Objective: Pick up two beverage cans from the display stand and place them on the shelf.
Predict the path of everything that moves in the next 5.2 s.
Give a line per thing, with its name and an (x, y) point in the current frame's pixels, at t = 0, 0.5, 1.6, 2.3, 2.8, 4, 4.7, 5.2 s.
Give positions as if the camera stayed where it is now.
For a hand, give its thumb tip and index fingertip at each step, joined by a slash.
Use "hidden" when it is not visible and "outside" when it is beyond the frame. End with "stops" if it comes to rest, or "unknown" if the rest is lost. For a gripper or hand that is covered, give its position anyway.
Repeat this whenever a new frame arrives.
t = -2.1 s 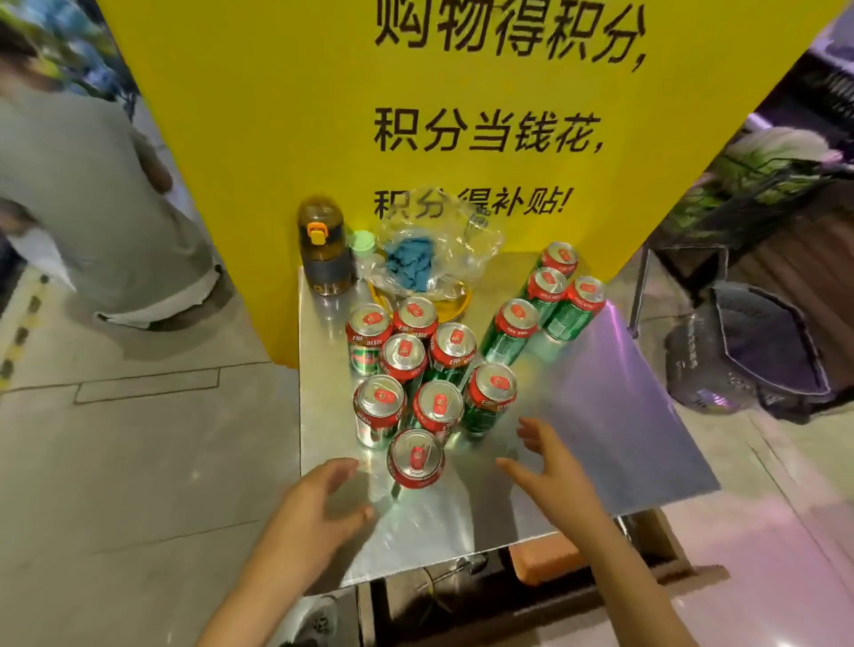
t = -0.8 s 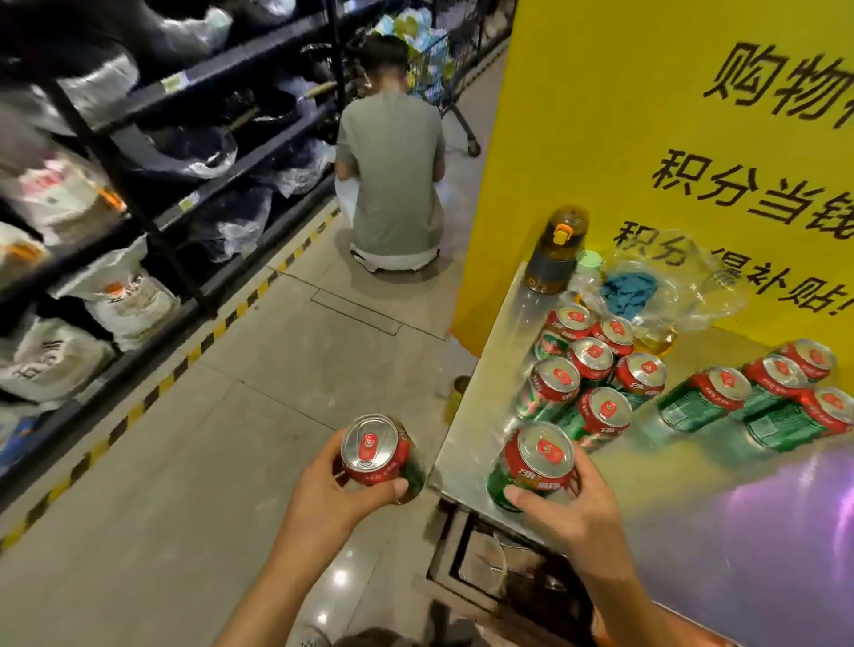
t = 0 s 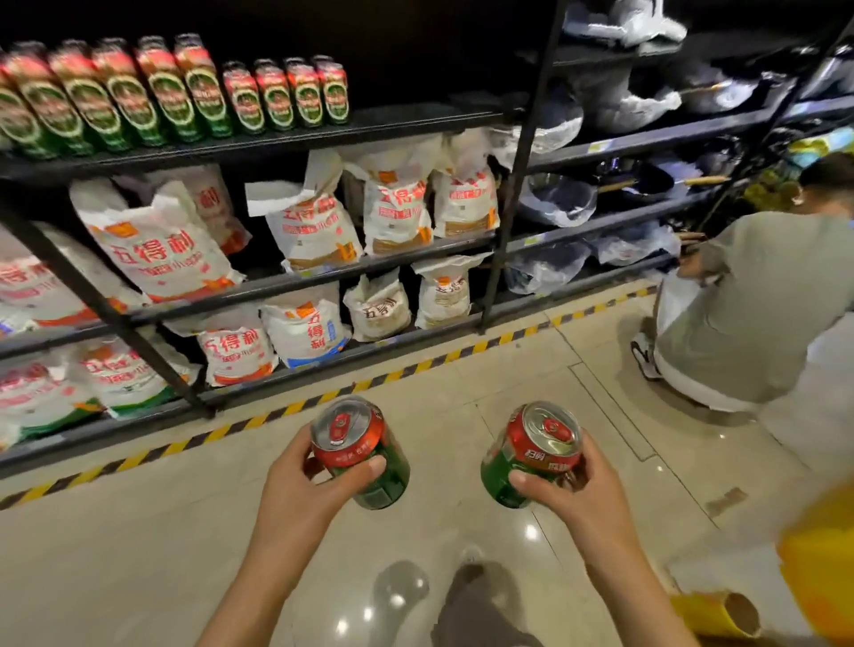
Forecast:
green and red beer can: (359, 451) (406, 244) (371, 102) (377, 81) (368, 75) (367, 89) stops
green and red beer can: (531, 455) (508, 233) (418, 95) (406, 69) (397, 69) stops
left hand: (385, 465)/(359, 423) (425, 244)/(402, 225) (385, 102)/(371, 89) (392, 75)/(373, 68) (382, 70)/(367, 70) (380, 93)/(364, 96) (382, 92)/(368, 95) (382, 93)/(369, 91)
right hand: (498, 488)/(533, 425) (492, 259)/(509, 218) (409, 116)/(416, 93) (401, 84)/(403, 67) (390, 83)/(393, 68) (388, 98)/(394, 79) stops

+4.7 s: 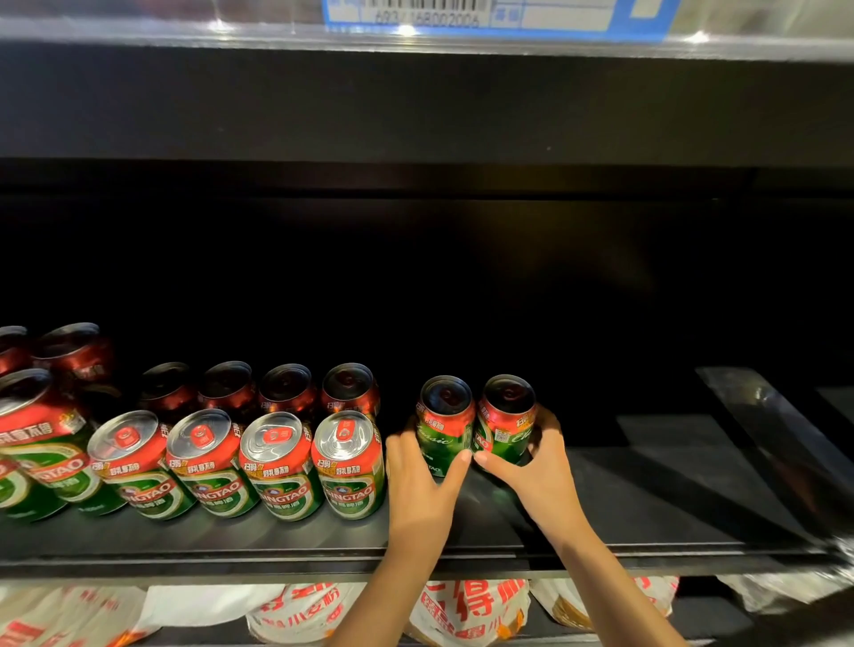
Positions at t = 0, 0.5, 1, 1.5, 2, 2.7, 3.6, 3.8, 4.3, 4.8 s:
green and red beer can: (444, 423) (448, 424) (450, 426) (451, 430) (449, 432) (442, 433) (429, 432) (425, 432) stops
green and red beer can: (506, 420) (509, 421) (511, 422) (513, 423) (514, 424) (514, 427) (492, 433) (490, 432) (493, 433) (485, 433)
left hand: (466, 450)/(434, 445) (465, 451)/(439, 439) (464, 454)/(442, 434) (474, 455)/(440, 435) (476, 455)/(441, 432) (472, 459)/(421, 419) (450, 464)/(399, 429) (447, 463)/(390, 424) (447, 482)/(389, 445) (457, 503)/(418, 453)
right hand: (474, 459)/(513, 406) (477, 458)/(516, 410) (484, 455)/(514, 418) (487, 455)/(510, 421) (483, 453)/(510, 417) (489, 459)/(509, 422) (469, 470)/(497, 422) (468, 469)/(492, 426) (469, 467)/(493, 428) (466, 470)/(489, 423)

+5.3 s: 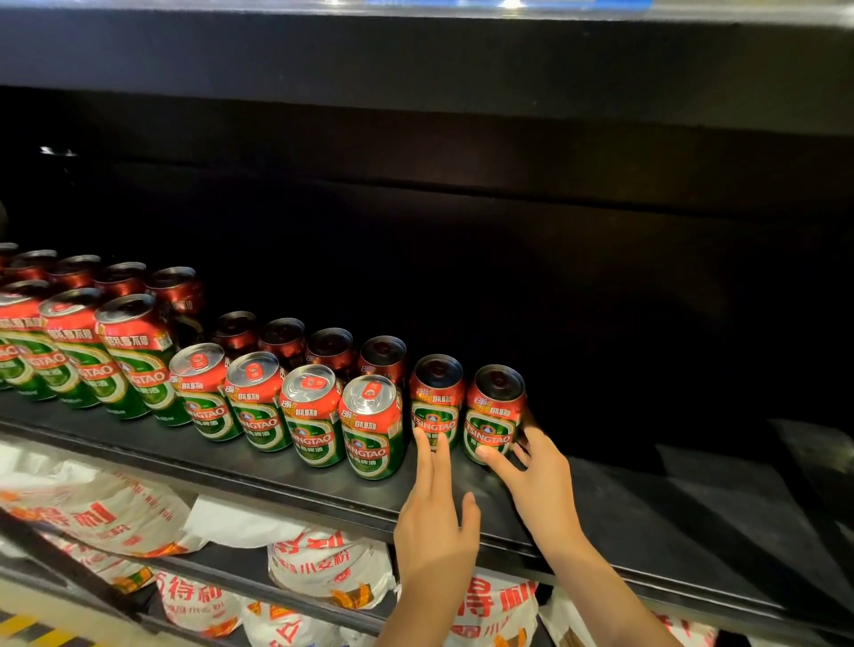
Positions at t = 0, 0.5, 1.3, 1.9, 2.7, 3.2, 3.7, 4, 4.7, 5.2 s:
left hand: (470, 487)/(437, 430) (480, 479)/(415, 429) (480, 478)/(427, 420) (441, 556)/(462, 535) unknown
right hand: (478, 452)/(499, 427) (476, 447)/(494, 423) (478, 441)/(497, 429) outside/(600, 601) unknown

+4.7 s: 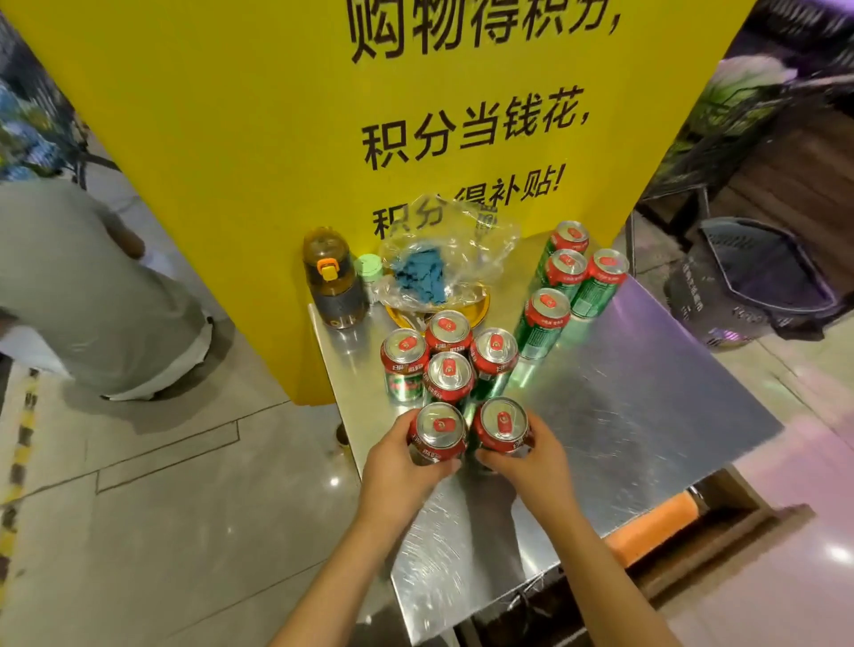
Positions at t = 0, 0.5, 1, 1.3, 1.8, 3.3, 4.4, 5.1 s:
green and red beer can: (438, 439) (225, 592) hidden hidden hidden hidden hidden hidden
green and red beer can: (502, 432) (370, 524) outside outside hidden hidden hidden hidden
left hand: (463, 463)/(439, 413) (227, 632)/(199, 565) unknown
right hand: (479, 460)/(498, 414) (339, 564)/(359, 497) outside outside unknown

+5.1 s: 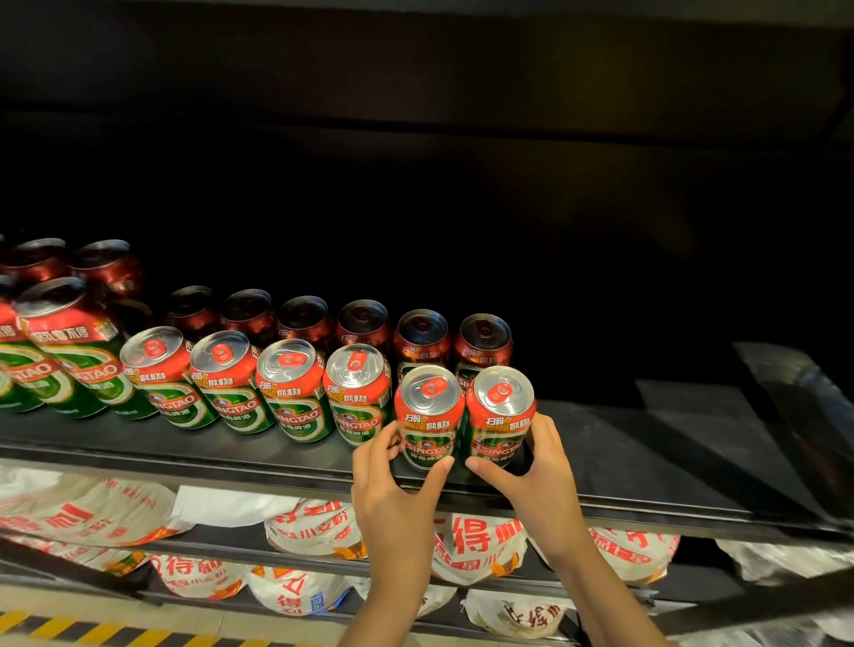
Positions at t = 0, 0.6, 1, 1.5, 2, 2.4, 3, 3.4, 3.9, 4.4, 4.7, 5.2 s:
left hand: (448, 460)/(399, 422) (443, 456)/(396, 428) (442, 449)/(397, 423) (442, 444)/(396, 423) (429, 450)/(396, 421) (453, 569)/(454, 517) unknown
right hand: (469, 459)/(502, 408) (475, 461)/(503, 407) (474, 459)/(500, 405) (471, 455)/(499, 403) (471, 452)/(504, 398) outside unknown

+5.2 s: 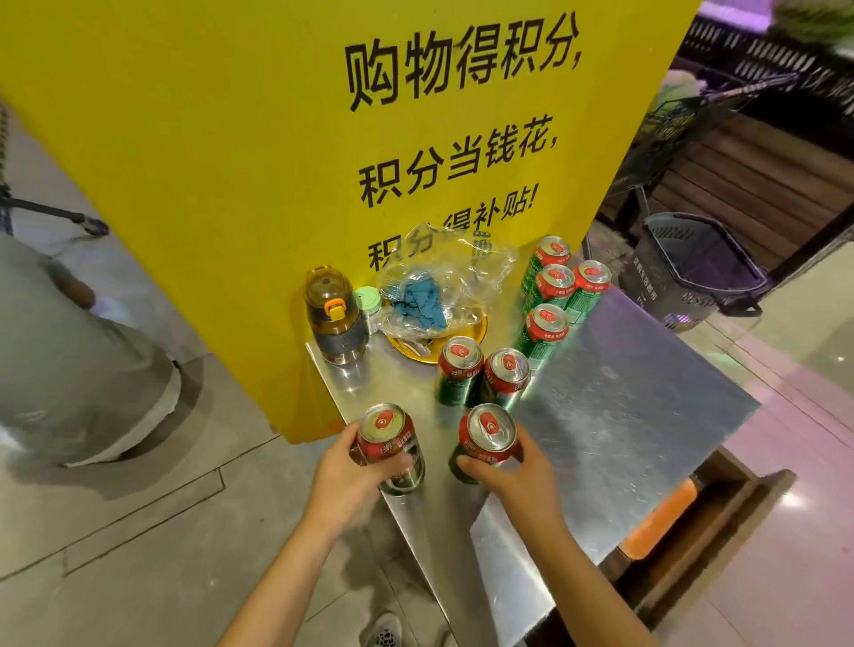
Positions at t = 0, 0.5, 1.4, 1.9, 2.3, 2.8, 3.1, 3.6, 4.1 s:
green and red beer can: (391, 448) outside hidden hidden hidden hidden hidden hidden hidden
green and red beer can: (483, 443) (296, 600) hidden hidden hidden hidden hidden hidden hidden
left hand: (420, 467)/(391, 423) outside unknown
right hand: (455, 464)/(484, 420) outside/(273, 572) unknown

